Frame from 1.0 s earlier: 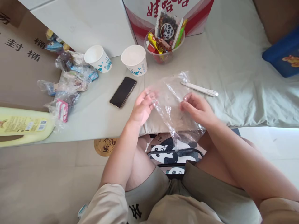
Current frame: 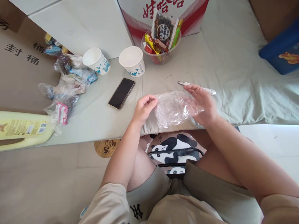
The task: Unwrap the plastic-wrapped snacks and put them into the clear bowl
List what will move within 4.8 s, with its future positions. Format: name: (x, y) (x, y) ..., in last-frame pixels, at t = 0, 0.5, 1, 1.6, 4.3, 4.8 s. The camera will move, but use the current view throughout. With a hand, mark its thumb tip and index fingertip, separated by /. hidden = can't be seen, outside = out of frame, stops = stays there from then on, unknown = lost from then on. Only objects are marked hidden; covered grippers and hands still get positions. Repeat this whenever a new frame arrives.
clear plastic wrap sheet: (175, 108) (173, 102) (175, 109) (177, 99) hidden hidden
clear plastic wrap sheet: (72, 84) (72, 84) (72, 84) (72, 84) (67, 96) (162, 96)
cream and red snack packet: (74, 85) (74, 85) (74, 85) (74, 85) (75, 96) (164, 97)
left hand: (157, 101)/(156, 103) (162, 104)/(162, 100) (153, 98)/(154, 105) (172, 108)/(167, 101) (144, 111)/(152, 111) (151, 101)/(153, 97)
right hand: (192, 91)/(187, 89) (181, 98)/(180, 92) (192, 95)/(186, 103) (178, 103)/(182, 106) (83, 91)/(78, 81) (168, 103)/(169, 98)

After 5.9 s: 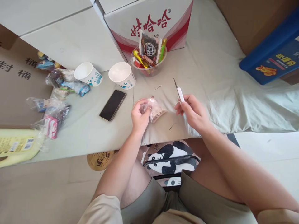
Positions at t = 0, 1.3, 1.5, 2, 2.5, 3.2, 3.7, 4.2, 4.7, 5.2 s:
clear plastic wrap sheet: (153, 109) (145, 103) (160, 109) (167, 110) (154, 105) (150, 106) (153, 107) (149, 112) (149, 121) (138, 124)
cream and red snack packet: (154, 111) (145, 104) (158, 109) (158, 111) (158, 111) (155, 115) (158, 115) (164, 117) (156, 119) (157, 119)
left hand: (150, 106)/(148, 103) (141, 102)/(136, 97) (153, 108)/(150, 104) (143, 107)/(139, 102) (134, 99)/(136, 106) (133, 100)/(131, 105) (139, 101)/(138, 110) (127, 102)/(126, 109) (131, 107)/(129, 113) (119, 108)/(118, 112)
right hand: (179, 101)/(176, 103) (179, 104)/(176, 101) (177, 109)/(174, 95) (197, 103)/(193, 97) (171, 116)/(167, 115) (164, 128)/(164, 129) (165, 123)/(155, 115) (167, 121)/(162, 115) (157, 126)/(153, 121) (156, 126)/(155, 119)

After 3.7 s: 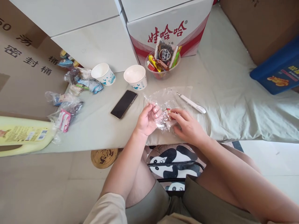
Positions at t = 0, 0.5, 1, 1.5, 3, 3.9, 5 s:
clear plastic wrap sheet: (166, 107) (162, 112) (162, 120) (151, 122) (157, 123) (156, 122) (166, 121)
cream and red snack packet: (169, 116) (175, 119) (168, 119) (169, 120) (156, 56) stops
left hand: (154, 100)/(152, 109) (141, 101)/(140, 108) (145, 106)/(143, 111) (133, 106)/(132, 109) (140, 104)/(137, 109) (135, 104)/(134, 104) (135, 127)/(138, 127)
right hand: (176, 124)/(167, 116) (178, 122)/(173, 116) (168, 126)/(164, 121) (167, 126)/(166, 120) (149, 61)/(156, 45) (173, 121)/(169, 117) (194, 127)/(196, 121)

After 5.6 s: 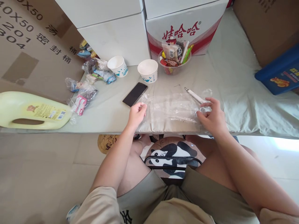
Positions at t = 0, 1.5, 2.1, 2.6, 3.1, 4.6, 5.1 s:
clear plastic wrap sheet: (173, 112) (176, 117) (180, 128) (174, 110) (175, 120) (187, 100) (174, 100)
left hand: (146, 105)/(145, 110) (151, 110)/(149, 114) (164, 118)/(164, 111) (169, 112)/(170, 110) (159, 104)/(160, 114) (178, 106)/(178, 99) (171, 98)/(171, 99)
right hand: (198, 112)/(202, 101) (201, 119)/(198, 105) (181, 130)/(180, 107) (179, 112)/(180, 111) (186, 111)/(181, 111) (186, 107)/(193, 107) (175, 99)/(182, 97)

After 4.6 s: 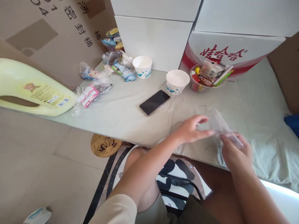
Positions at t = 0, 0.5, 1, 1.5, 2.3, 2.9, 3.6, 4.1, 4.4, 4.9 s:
clear plastic wrap sheet: (222, 128) (213, 125) (173, 78) (172, 76) (187, 76) (246, 78) (266, 73) stops
cream and red snack packet: (211, 70) (211, 70) (211, 70) (211, 70) (228, 81) outside stops
clear bowl of snacks: (207, 80) (207, 80) (207, 80) (207, 80) (217, 90) (275, 113) stops
white paper cup with blue print: (177, 82) (177, 82) (177, 82) (177, 82) (177, 82) (238, 82) (257, 79) stops
small dark red snack packet: hidden hidden hidden hidden (215, 72) (258, 91) (258, 91) (216, 92) (241, 99) (274, 110)
left hand: (214, 133)/(210, 123) (208, 122)/(208, 122) (188, 112)/(187, 114) (190, 113)/(190, 116) (182, 104)/(182, 103) (237, 86)/(234, 85) (208, 114)/(217, 106) (212, 135)/(219, 135) (205, 131)/(212, 132) (204, 128)/(210, 129)
right hand: (219, 135)/(224, 136) (210, 123)/(217, 123) (171, 76)/(173, 76) (170, 76)/(171, 75) (228, 101)/(226, 98) (268, 140)/(264, 135) (259, 139)/(255, 128) (217, 102)/(216, 94) (242, 102)/(237, 98) (298, 107)/(290, 105)

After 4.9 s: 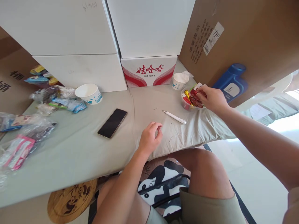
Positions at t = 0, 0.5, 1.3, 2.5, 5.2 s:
white paper cup with blue print: (180, 81) (180, 81) (180, 81) (178, 80) (168, 69)
left hand: (158, 130)/(162, 129) (159, 129)/(163, 128) (158, 127)/(162, 126) (156, 122)/(160, 122) (157, 125)/(161, 126)
right hand: (198, 94)/(196, 93) (195, 97)/(193, 99) (194, 100)/(193, 97) (186, 76)/(186, 76) unknown

